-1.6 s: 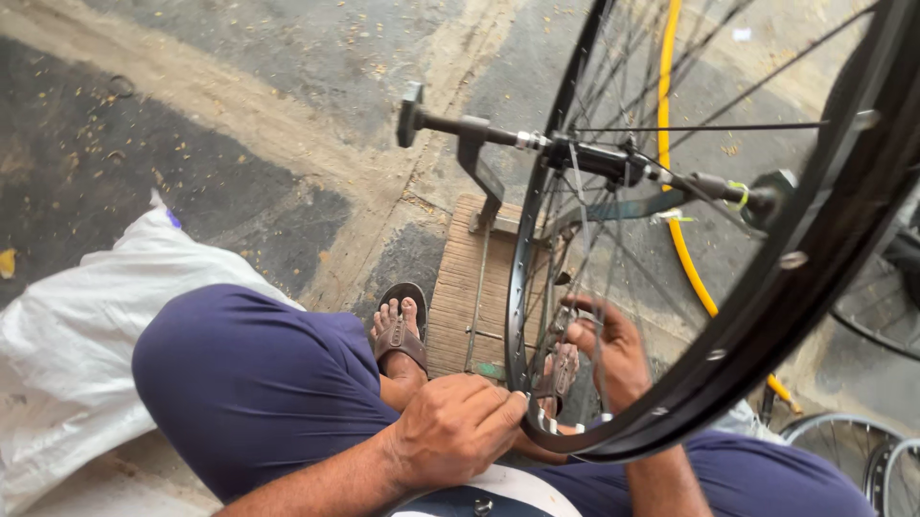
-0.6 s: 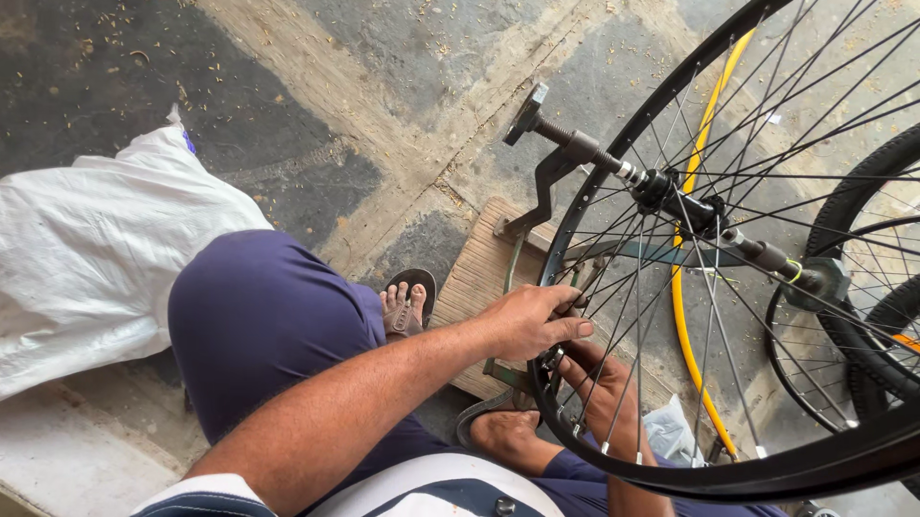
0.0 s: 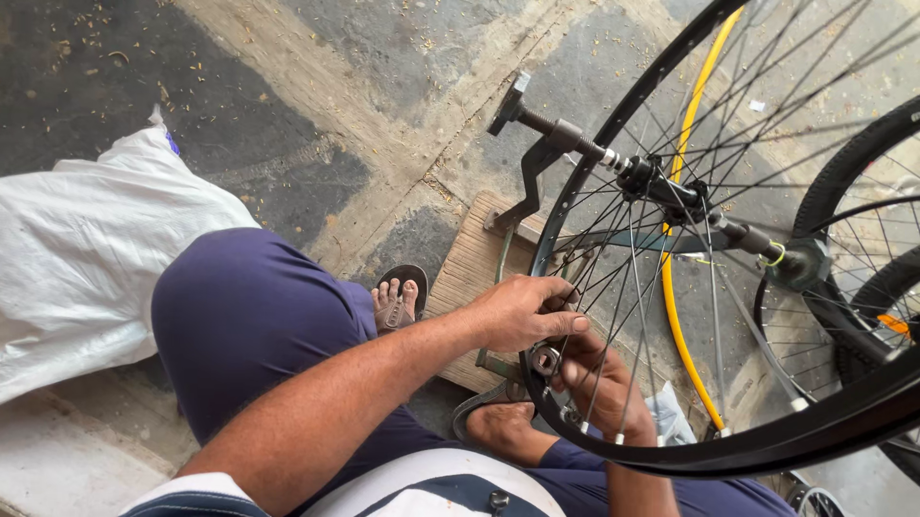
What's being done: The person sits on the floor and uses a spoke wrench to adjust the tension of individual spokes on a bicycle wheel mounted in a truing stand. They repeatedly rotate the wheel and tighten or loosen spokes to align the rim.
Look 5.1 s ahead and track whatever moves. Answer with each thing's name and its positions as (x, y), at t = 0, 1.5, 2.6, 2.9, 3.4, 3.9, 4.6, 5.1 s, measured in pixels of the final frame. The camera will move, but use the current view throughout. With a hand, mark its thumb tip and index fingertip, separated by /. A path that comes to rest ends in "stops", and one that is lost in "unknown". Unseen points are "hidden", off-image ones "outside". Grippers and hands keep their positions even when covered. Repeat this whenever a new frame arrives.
small round metal spoke wrench: (546, 360) (552, 358) (550, 343) (549, 342) (540, 344) (547, 339) (545, 339) (555, 310)
left hand: (583, 324)/(566, 308) (544, 360)/(553, 338) (574, 330)/(561, 261) (573, 330)/(560, 262) (573, 329)/(561, 259) (559, 310)/(559, 298) (548, 337)/(533, 307) (635, 430)/(620, 389)
right hand: (562, 363)/(550, 336) (565, 363)/(572, 338) (558, 343)/(558, 327) (558, 344)/(558, 329) (538, 340)/(544, 330) (556, 345)/(554, 325) (556, 338)/(550, 322) (559, 312)/(557, 297)

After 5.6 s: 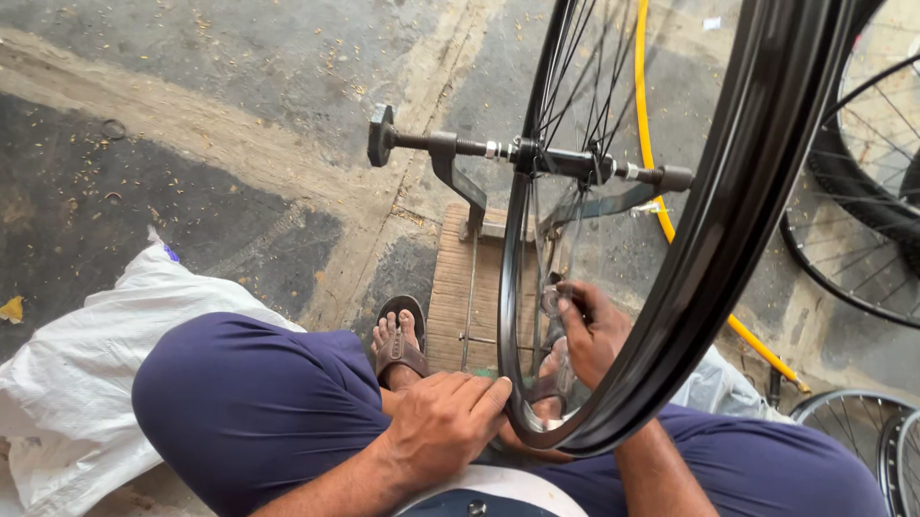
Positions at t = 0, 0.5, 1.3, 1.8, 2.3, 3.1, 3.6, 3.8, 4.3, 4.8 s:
left hand: (498, 417)/(502, 384) (517, 439)/(507, 386) (467, 323)/(463, 312) (482, 343)/(478, 344) (480, 331)/(482, 332) (475, 335)/(477, 332) (477, 341)/(476, 331) (479, 343)/(476, 331) (471, 385)/(470, 353) (499, 430)/(501, 398)

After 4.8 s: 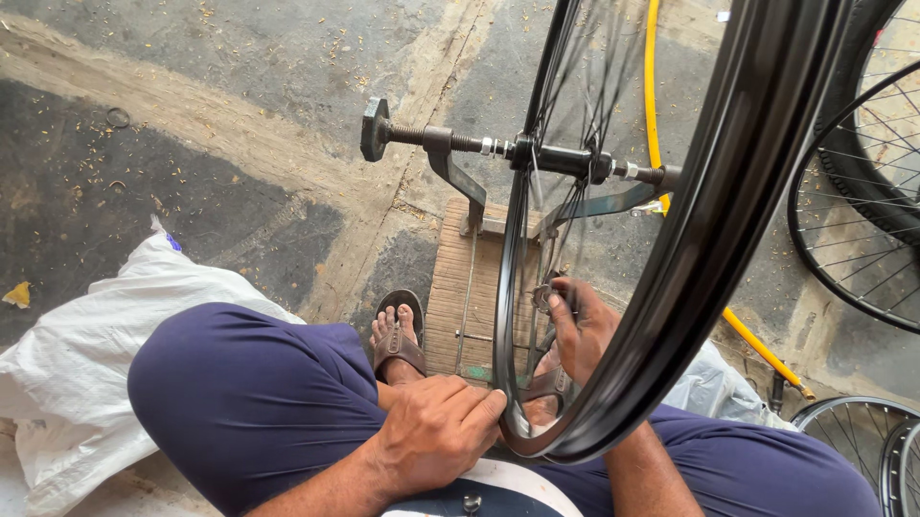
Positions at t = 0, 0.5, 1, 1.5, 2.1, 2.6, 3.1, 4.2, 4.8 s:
black spoked bicycle wheel without tire: (562, 159) (562, 158) (562, 160) (562, 160) (563, 160) (594, 147) (612, 142) stops
small round metal spoke wrench: (545, 297) (546, 296) (543, 298) (542, 297) (542, 302) (546, 329) (548, 329) (563, 339) (542, 348)
left hand: (496, 427)/(498, 396) (503, 425)/(504, 394) (497, 420)/(500, 393) (499, 423)/(497, 388) (502, 428)/(501, 393) (522, 294)/(525, 292) (551, 345)/(544, 321) (557, 306)/(542, 260) (556, 303)/(541, 257)
right hand: (552, 297)/(557, 282) (553, 298)/(555, 282) (553, 296)/(555, 281) (551, 297)/(554, 284) (551, 305)/(555, 290) (556, 329)/(553, 310) (565, 343)/(574, 314) (573, 334)/(571, 309) (549, 346)/(547, 326)

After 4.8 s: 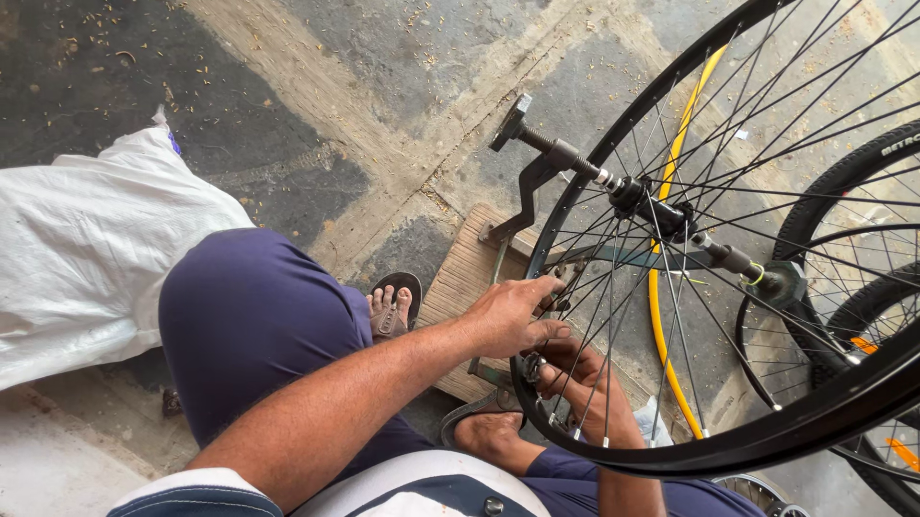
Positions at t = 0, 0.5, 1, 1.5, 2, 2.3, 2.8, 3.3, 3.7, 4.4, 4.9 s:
black spoked bicycle wheel without tire: (654, 210) (652, 209) (652, 208) (635, 211) (619, 207) (619, 209) (619, 207) (622, 207) (613, 204) (640, 210) (632, 210)
small round metal spoke wrench: (533, 368) (534, 366) (561, 357) (536, 336) (523, 338) (529, 339) (524, 340) (522, 329) (519, 343) (519, 331) (550, 322)
left hand: (568, 332)/(560, 286) (565, 333)/(558, 287) (566, 334)/(559, 288) (556, 340)/(550, 298) (544, 338)/(537, 293) (543, 340)/(537, 293) (532, 295)/(536, 292) (526, 328)/(544, 312) (515, 352)/(514, 327) (548, 316)/(545, 304) (507, 429)/(520, 398)
right hand: (545, 368)/(540, 349) (522, 369)/(533, 355) (567, 371)/(571, 351) (527, 346)/(530, 327) (509, 344)/(505, 331) (514, 344)/(517, 325) (528, 341)/(524, 322) (525, 342)/(527, 329) (525, 353)/(528, 330) (520, 334)/(524, 316) (554, 332)/(563, 314)

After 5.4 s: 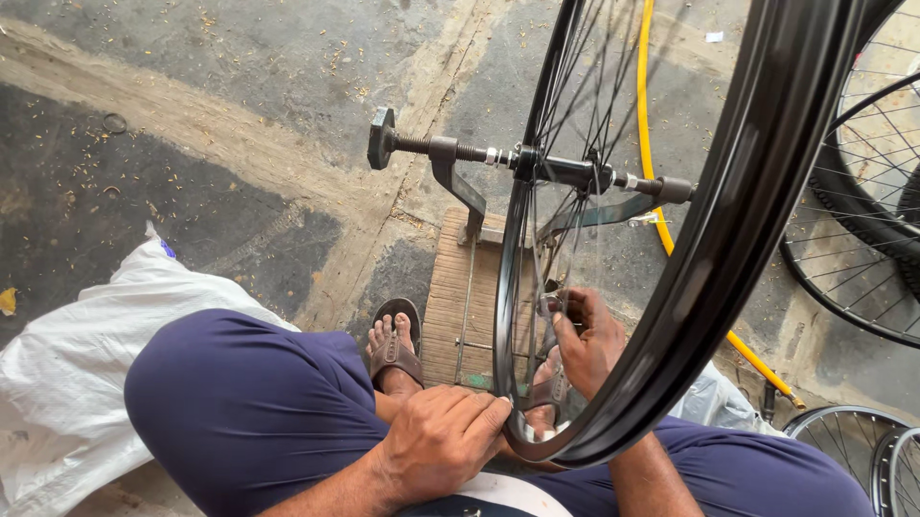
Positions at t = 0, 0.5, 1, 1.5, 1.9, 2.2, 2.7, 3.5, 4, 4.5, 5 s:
black spoked bicycle wheel without tire: (565, 169) (566, 169) (568, 171) (569, 171) (568, 172) (568, 172) (574, 168) (601, 158) stops
small round metal spoke wrench: (551, 304) (551, 307) (555, 350) (554, 354) (552, 353) (549, 351) (560, 345) (546, 347) (543, 339) (551, 348) (544, 347)
left hand: (498, 433)/(503, 400) (513, 441)/(510, 402) (496, 418)/(499, 386) (493, 427)/(502, 394) (510, 448)/(507, 414) (508, 439)/(507, 408) (504, 311)/(503, 293) (539, 351)/(527, 321) (546, 297)/(537, 279) (556, 322)/(541, 271) (554, 322)/(540, 275)
right hand: (557, 314)/(561, 296) (560, 313)/(569, 302) (552, 368)/(548, 352) (546, 371)/(547, 361) (545, 371)/(547, 365) (546, 369)/(550, 364) (566, 342)/(558, 329) (553, 354)/(554, 323) (546, 337)/(542, 326) (563, 350)/(559, 334) (539, 355)/(537, 339)

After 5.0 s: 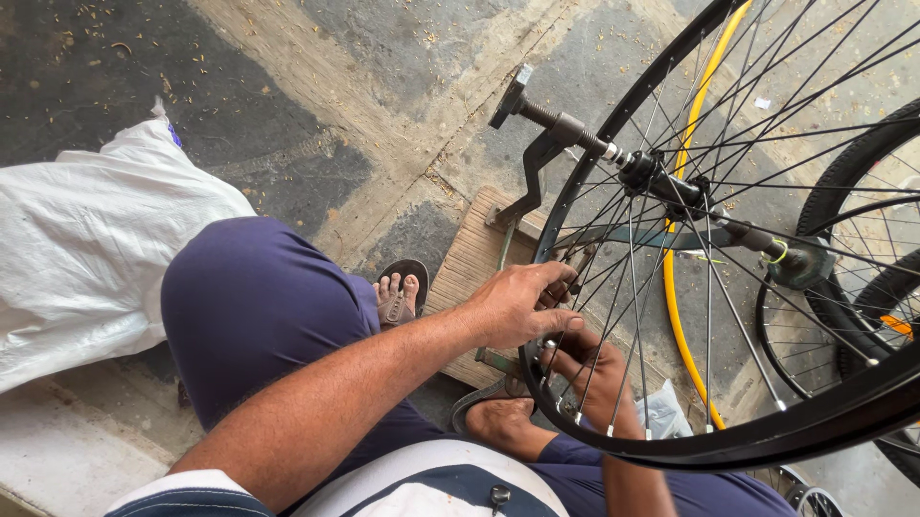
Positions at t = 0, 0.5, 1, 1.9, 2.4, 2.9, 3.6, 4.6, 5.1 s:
black spoked bicycle wheel without tire: (666, 185) (663, 186) (662, 185) (668, 189) (645, 185) (637, 185) (644, 185) (658, 184) (652, 186)
small round metal spoke wrench: (549, 345) (580, 338) (574, 330) (562, 317) (569, 317) (569, 319) (567, 306) (541, 314) (545, 316)
left hand: (579, 325)/(569, 277) (581, 329)/(569, 281) (590, 341)/(574, 288) (598, 320)/(582, 277) (522, 414)/(534, 390) (500, 409)/(515, 380) (505, 328)/(495, 312) (539, 451)/(539, 410) (532, 439)/(534, 404)
right hand: (544, 351)/(542, 336) (578, 351)/(583, 331) (550, 348)/(548, 344) (559, 328)/(570, 315) (573, 324)/(584, 309) (573, 326)/(581, 312) (569, 307)/(576, 294) (540, 321)/(534, 295) (532, 311)/(536, 301)

